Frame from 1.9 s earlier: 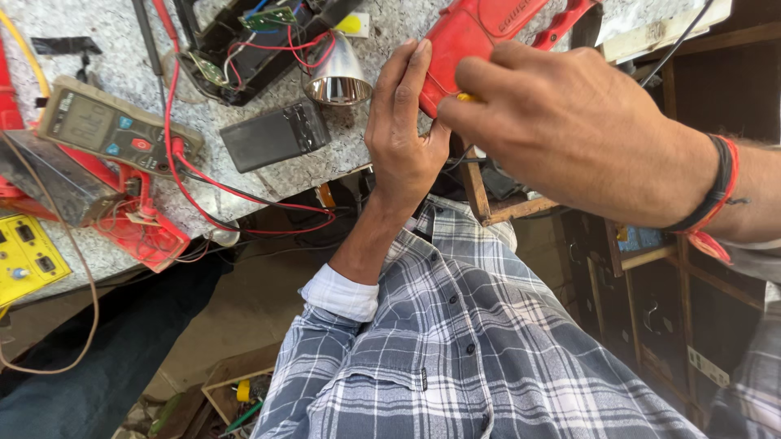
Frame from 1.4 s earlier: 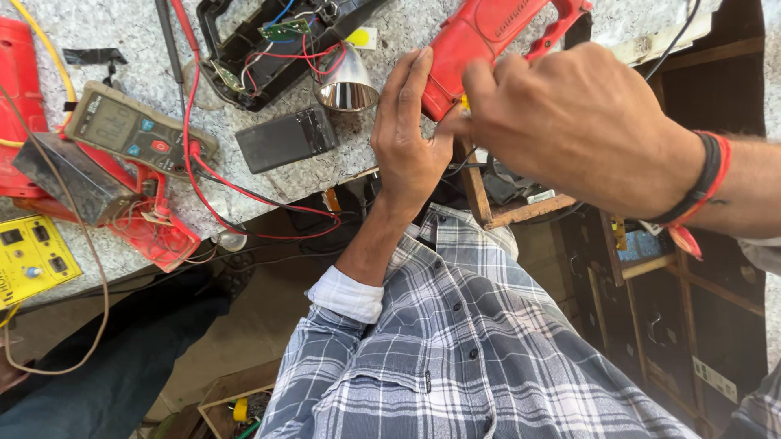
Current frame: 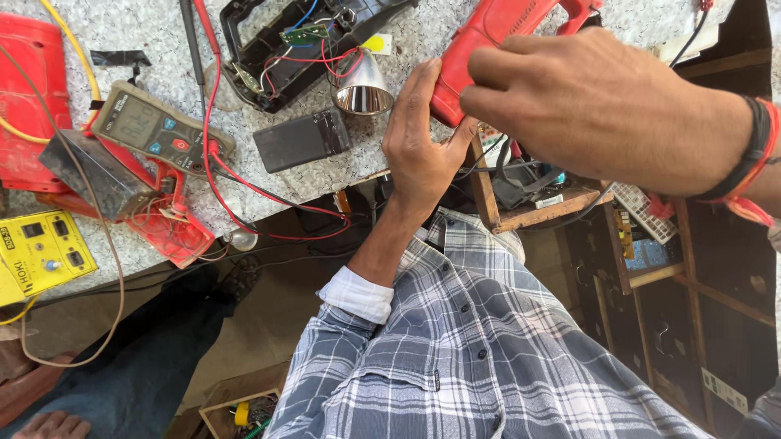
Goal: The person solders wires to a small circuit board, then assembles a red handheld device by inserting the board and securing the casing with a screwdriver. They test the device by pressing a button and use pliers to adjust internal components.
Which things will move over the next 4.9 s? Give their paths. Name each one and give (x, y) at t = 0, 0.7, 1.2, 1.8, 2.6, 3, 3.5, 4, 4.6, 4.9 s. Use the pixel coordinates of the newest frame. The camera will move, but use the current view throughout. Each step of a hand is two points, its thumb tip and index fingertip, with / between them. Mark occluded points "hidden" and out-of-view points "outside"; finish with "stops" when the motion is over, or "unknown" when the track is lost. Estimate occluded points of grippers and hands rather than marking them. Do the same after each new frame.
red handheld flashlight: (503, 22) (504, 25) (504, 24) (503, 20) (517, 8) (510, 21) (510, 22) outside outside outside
yellow-handled screwdriver: hidden (478, 109) (484, 101) (488, 110) (497, 100) (495, 102) (493, 104) (498, 59) (441, 62) hidden
right hand: (517, 122)/(505, 91) (519, 123)/(515, 93) (521, 124)/(537, 87) (499, 135)/(517, 88) (504, 124)/(518, 79) (506, 137)/(544, 101) (505, 138)/(528, 89) (488, 85)/(497, 45) (428, 84)/(486, 58) (452, 85)/(446, 51)

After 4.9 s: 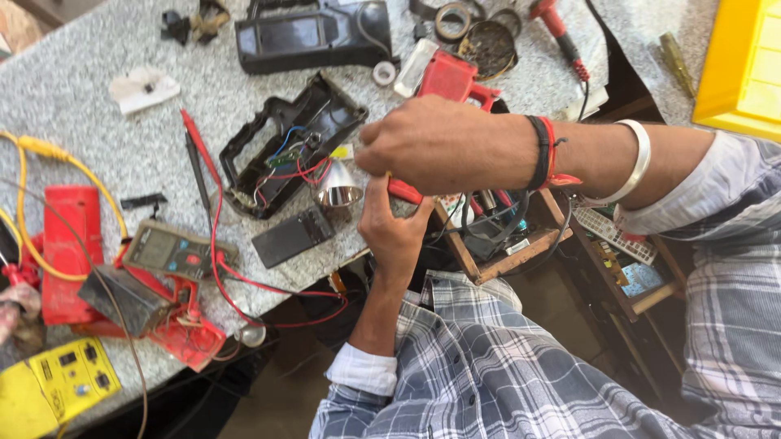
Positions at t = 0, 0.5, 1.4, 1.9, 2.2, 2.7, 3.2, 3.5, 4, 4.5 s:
red handheld flashlight: (442, 88) (438, 91) (436, 97) (439, 127) (442, 130) stops
yellow-handled screwdriver: hidden hidden (381, 179) (472, 165) (476, 192) (467, 176) (483, 150) (586, 85) (566, 101) (553, 67)
right hand: (393, 175)/(383, 154) (392, 175)/(406, 154) (384, 193)/(366, 172) (454, 171)/(491, 127) (462, 198)/(505, 169) (453, 189)/(486, 148) (465, 150)/(500, 113) (571, 82)/(592, 71) (543, 109)/(601, 59) (536, 83)/(558, 55)

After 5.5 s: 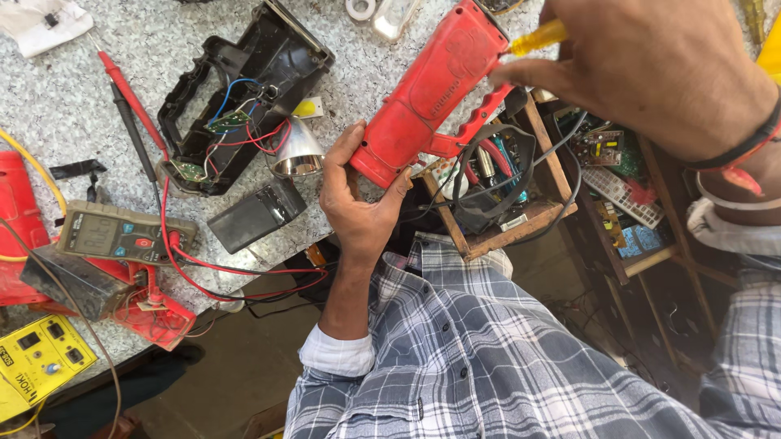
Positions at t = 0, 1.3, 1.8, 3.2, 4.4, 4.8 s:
yellow-handled screwdriver: (537, 39) hidden (525, 28) (524, 40) (546, 10) outside
right hand: (524, 79)/(561, 41) (536, 52)/(579, 27) (520, 69)/outside (513, 58)/(510, 24) (533, 36)/outside outside

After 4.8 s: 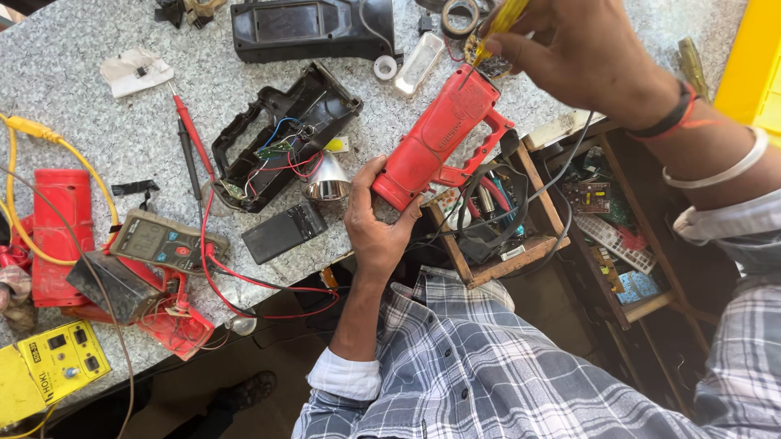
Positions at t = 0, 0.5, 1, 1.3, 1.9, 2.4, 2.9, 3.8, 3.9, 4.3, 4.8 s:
red handheld flashlight: (439, 137) (437, 135) (436, 132) (437, 135) (432, 133) (418, 148) (419, 146) (417, 147) (417, 147) (418, 147) (431, 139)
yellow-handled screwdriver: (500, 24) (485, 34) (477, 28) (473, 38) (463, 46) (475, 32) (472, 42) (474, 38) (475, 39) (472, 37) (461, 47)
right hand: (487, 42)/(494, 30) (476, 60)/(482, 15) (454, 52)/(471, 16) (459, 65)/(480, 34) (470, 56)/(483, 49) (429, 49)/(440, 40) (410, 55)/(418, 52) (422, 54)/(430, 40) (420, 54)/(429, 38) (429, 58)/(436, 35) (463, 66)/(466, 43)

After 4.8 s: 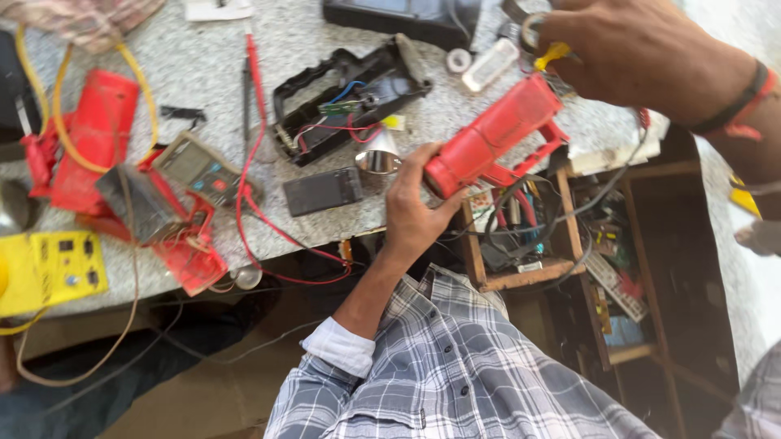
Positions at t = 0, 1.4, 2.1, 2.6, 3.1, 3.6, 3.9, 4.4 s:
red handheld flashlight: (498, 134) (500, 132) (519, 137) (492, 125) (485, 122) (501, 114) (524, 137) (512, 137)
yellow-handled screwdriver: (554, 54) (572, 39) (626, 116) (560, 69) (578, 75) (599, 81) (622, 152) (601, 173)
left hand: (465, 192)/(437, 145) (468, 191)/(438, 143) (454, 151)/(457, 145) (422, 142)/(446, 145) (414, 140)/(432, 133) (456, 164)/(438, 128) (472, 202)/(462, 151) (468, 189)/(447, 139)
right hand: (552, 71)/(559, 51) (582, 50)/(592, 50) (601, 106)/(582, 82) (529, 59)/(535, 71) (528, 61)/(528, 64) (549, 93)/(555, 66) (573, 151)/(584, 111) (552, 168)/(566, 136)

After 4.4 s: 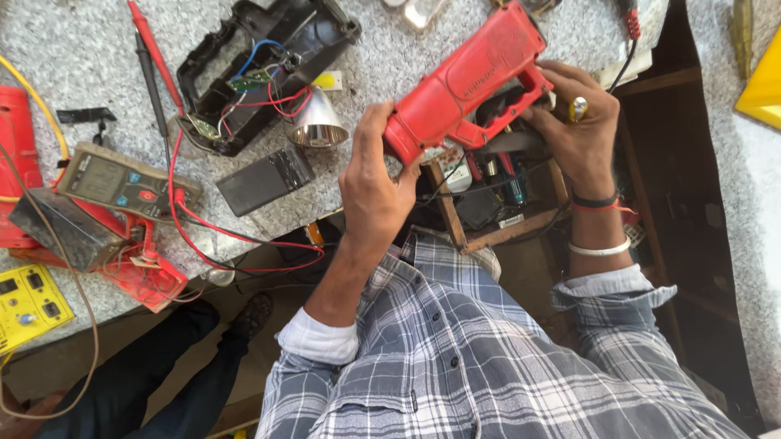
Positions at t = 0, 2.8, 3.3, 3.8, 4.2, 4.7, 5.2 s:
red handheld flashlight: (467, 83) (453, 60) (447, 61) (448, 58) (451, 61) stops
red-handled pliers: (492, 165) (492, 165) (492, 165) (545, 161) (507, 188) (632, 202) (464, 279)
left hand: (424, 154)/(385, 102) (464, 128)/(457, 108) (466, 123)/(454, 102) (467, 125)/(455, 106) (465, 125)/(455, 106) (468, 126)/(456, 109) (463, 131)/(456, 111)

